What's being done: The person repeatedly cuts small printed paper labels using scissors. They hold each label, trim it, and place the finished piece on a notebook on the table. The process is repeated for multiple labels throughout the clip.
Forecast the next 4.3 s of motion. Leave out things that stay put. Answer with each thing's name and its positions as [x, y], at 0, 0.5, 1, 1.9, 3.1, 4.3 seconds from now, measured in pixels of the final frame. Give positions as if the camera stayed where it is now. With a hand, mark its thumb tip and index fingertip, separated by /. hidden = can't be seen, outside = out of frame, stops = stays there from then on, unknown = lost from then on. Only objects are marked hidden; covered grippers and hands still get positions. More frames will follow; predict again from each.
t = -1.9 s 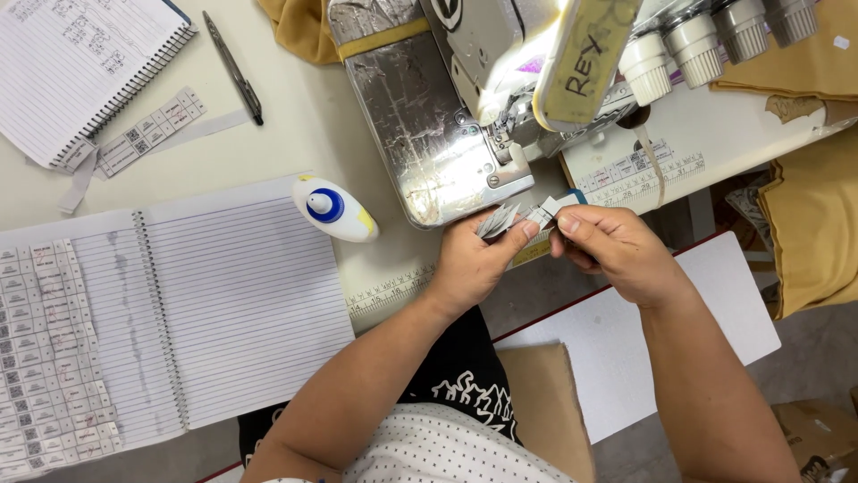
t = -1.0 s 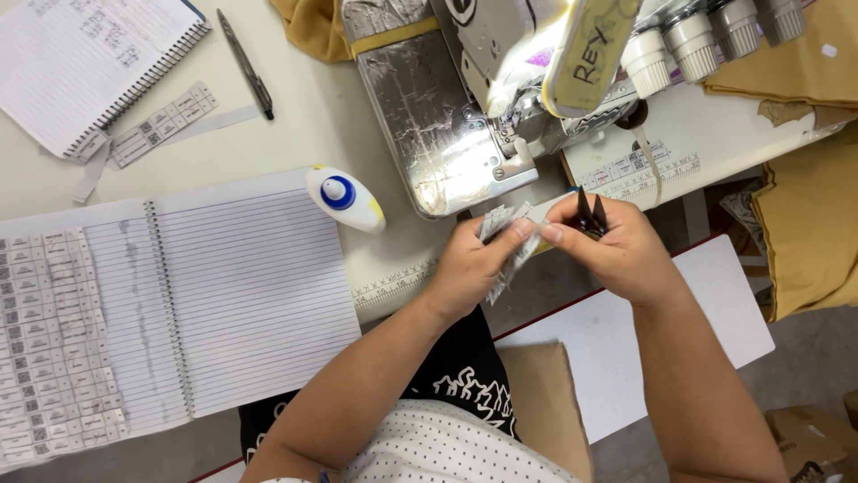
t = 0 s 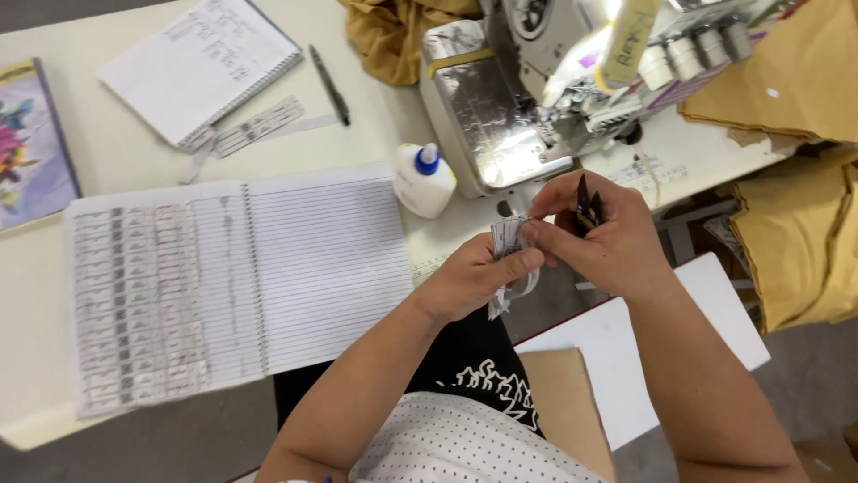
black thread snips: [587, 209] [491, 283] [404, 283] [334, 256] [213, 130] [465, 292]
bundle of printed paper labels: [505, 252] [381, 254] [323, 268] [242, 274] [91, 298] [374, 252]
printed paper label strip: [531, 271] [410, 273] hidden hidden hidden hidden
curled paper label strip: [198, 160] [198, 160] [198, 160] [198, 160] [191, 149] [420, 236]
left hand: [541, 256]/[532, 270] [386, 221]/[410, 241] [308, 237]/[333, 251] [213, 247]/[235, 253] [76, 269]/[90, 291] [416, 234]/[422, 237]
right hand: [528, 228]/[539, 211] [437, 287]/[451, 274] [365, 311]/[370, 289] [299, 269]/[307, 273] [203, 140]/[202, 123] [428, 258]/[431, 255]

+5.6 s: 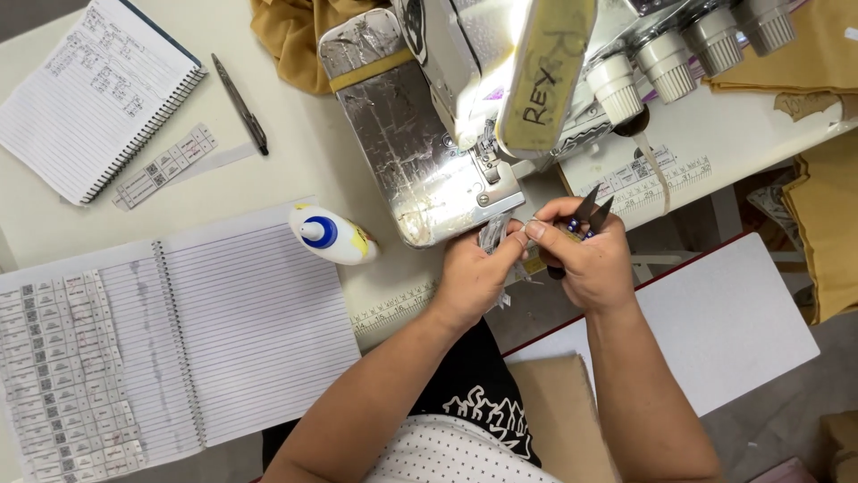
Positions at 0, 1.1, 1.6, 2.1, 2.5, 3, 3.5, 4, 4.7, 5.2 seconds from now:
black thread snips: [582, 224] [549, 233] [561, 220] [539, 302] [424, 365] [318, 383] [209, 371] [167, 191] [178, 158] [159, 160]
bundle of printed paper labels: [493, 237] [498, 240] [490, 240] [445, 329] [353, 394] [152, 448] [68, 444] outside outside outside
curled paper label strip: [524, 239] [533, 219] [514, 244] [418, 425] outside outside hidden hidden hidden hidden
wide printed paper label: [165, 166] [165, 166] [165, 166] [165, 166] [165, 166] [165, 166] [165, 166] [165, 166] [177, 183] [168, 184]
left hand: [525, 238]/[528, 236] [523, 241]/[527, 257] [515, 234]/[520, 262] [482, 293]/[483, 332] [378, 364]/[403, 377] [129, 407]/[186, 409] [37, 413]/[86, 393] outside outside outside
right hand: [529, 226]/[539, 218] [552, 228]/[534, 232] [546, 227]/[543, 216] [498, 297]/[488, 305] [371, 366]/[368, 356] [276, 422]/[275, 389] [185, 425]/[184, 380] [146, 196]/[159, 183] [181, 173]/[193, 165] [175, 188]/[187, 169]

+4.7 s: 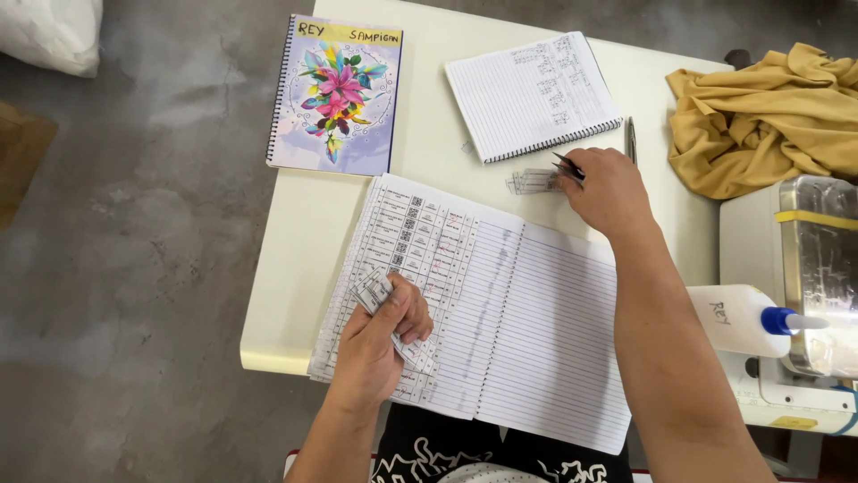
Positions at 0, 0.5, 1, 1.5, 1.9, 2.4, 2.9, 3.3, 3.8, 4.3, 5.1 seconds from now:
black thread snips: [570, 168] [564, 162] [575, 166] [578, 270] [596, 189] [601, 165] [617, 270] [579, 175] [579, 176] [635, 270] outside
bundle of printed paper labels: [391, 317] [401, 320] [401, 324] [498, 289] [475, 292] [466, 288] [520, 283] [470, 295] [467, 298] [498, 283] [808, 466]
wide printed paper label: [539, 181] [542, 180] [547, 175] [536, 287] [483, 289] hidden hidden hidden hidden hidden hidden
wide printed paper label: hidden hidden hidden [568, 192] [553, 182] [560, 179] [567, 309] [488, 282] [486, 286] hidden hidden
narrow paper label strip: hidden hidden hidden hidden hidden hidden [580, 182] [547, 171] [553, 170] [590, 277] outside
left hand: [403, 288]/[399, 322] [415, 293]/[404, 328] [413, 296]/[412, 321] [542, 277]/[534, 282] [477, 253]/[506, 258] [471, 252]/[484, 268] [550, 273]/[538, 286] [499, 277]/[473, 284] [498, 279]/[474, 288] [532, 261]/[534, 261] [851, 475]/outside
right hand: [563, 179]/[574, 178] [558, 188]/[576, 181] [566, 187]/[571, 178] [530, 301]/[546, 272] [569, 199]/[588, 184] [589, 185]/[590, 181] [576, 283]/[576, 272] [573, 181]/[578, 155] [579, 181]/[577, 170] [591, 260]/[601, 241] [820, 443]/[816, 428]

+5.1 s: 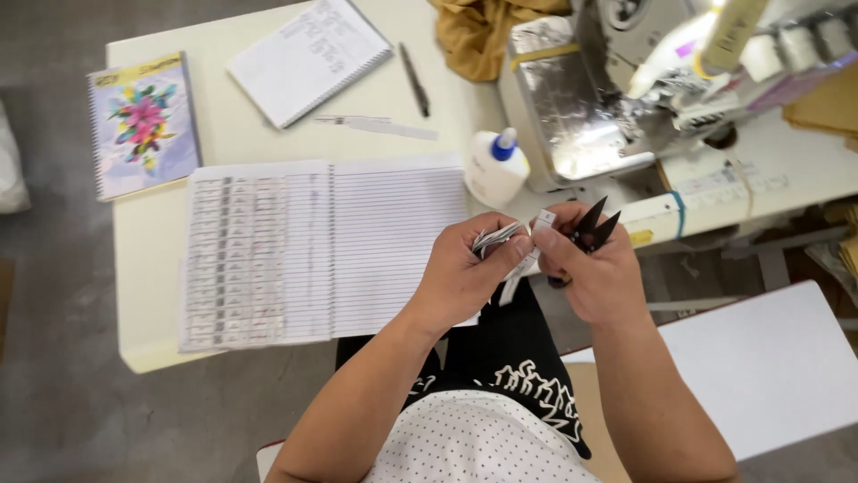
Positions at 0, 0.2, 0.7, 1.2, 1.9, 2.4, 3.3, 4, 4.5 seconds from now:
black thread snips: [586, 235] [667, 222] [739, 290] [734, 227] [683, 220] [669, 204] [596, 197] [411, 125] [393, 134]
bundle of printed paper labels: [496, 246] [556, 248] [592, 221] [627, 208] [632, 198] [633, 197] [524, 232] [277, 286] [291, 250]
narrow paper label strip: [528, 248] [615, 224] [690, 221] [688, 188] [683, 164] [680, 162] hidden hidden hidden
narrow paper label strip: [395, 129] [395, 129] [395, 129] [395, 129] [395, 129] [395, 129] [395, 129] [383, 127] [363, 131]
left hand: [526, 238]/[531, 245] [597, 256]/[594, 261] [641, 224]/[635, 225] [655, 219]/[652, 222] [650, 197]/[656, 200] [645, 200]/[656, 200] [561, 220]/[566, 227] [285, 262]/[287, 277] [301, 223]/[301, 237]
right hand: [541, 231]/[542, 222] [611, 210]/[621, 210] [710, 256]/[713, 261] [705, 215]/[686, 209] [691, 210]/[656, 208] [678, 201]/[655, 204] [552, 194]/[548, 199] [408, 137]/[417, 125] [385, 141]/[393, 138]

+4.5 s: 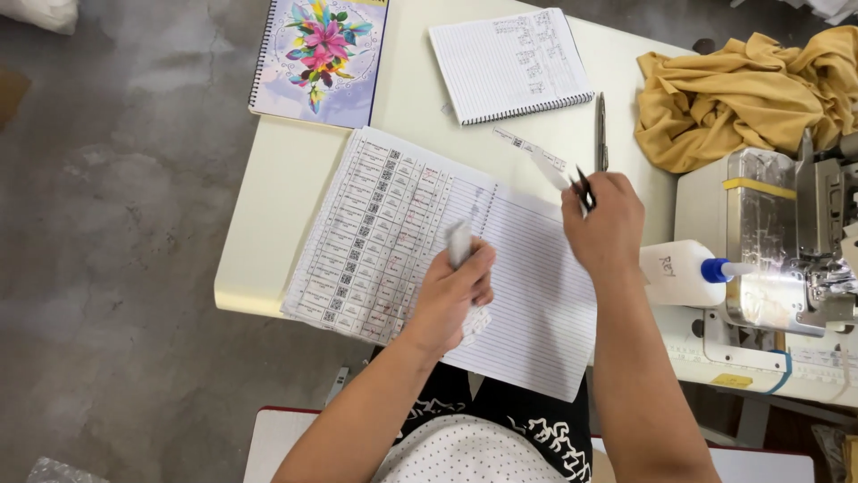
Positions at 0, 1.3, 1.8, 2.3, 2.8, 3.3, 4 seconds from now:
black thread snips: [583, 190] [793, 380] outside [754, 458] [845, 393] [811, 383] [803, 381]
bundle of printed paper labels: [465, 272] [686, 366] [730, 385] [769, 364] [780, 355] [788, 354] [780, 355]
narrow paper label strip: [552, 172] [717, 380] [790, 402] [754, 399] [789, 371] [807, 368] [805, 366]
left hand: [488, 251]/[482, 264] [719, 379]/[719, 380] [767, 414]/[747, 421] [811, 392]/[804, 387] [802, 366]/[805, 374] [807, 362]/[810, 370] [804, 364]/[795, 374]
right hand: [572, 193]/[580, 194] [743, 356]/[747, 355] [816, 392]/[812, 395] [721, 433]/[723, 431] [811, 374]/[804, 372] [831, 387]/[784, 370] [820, 381]/[784, 388]

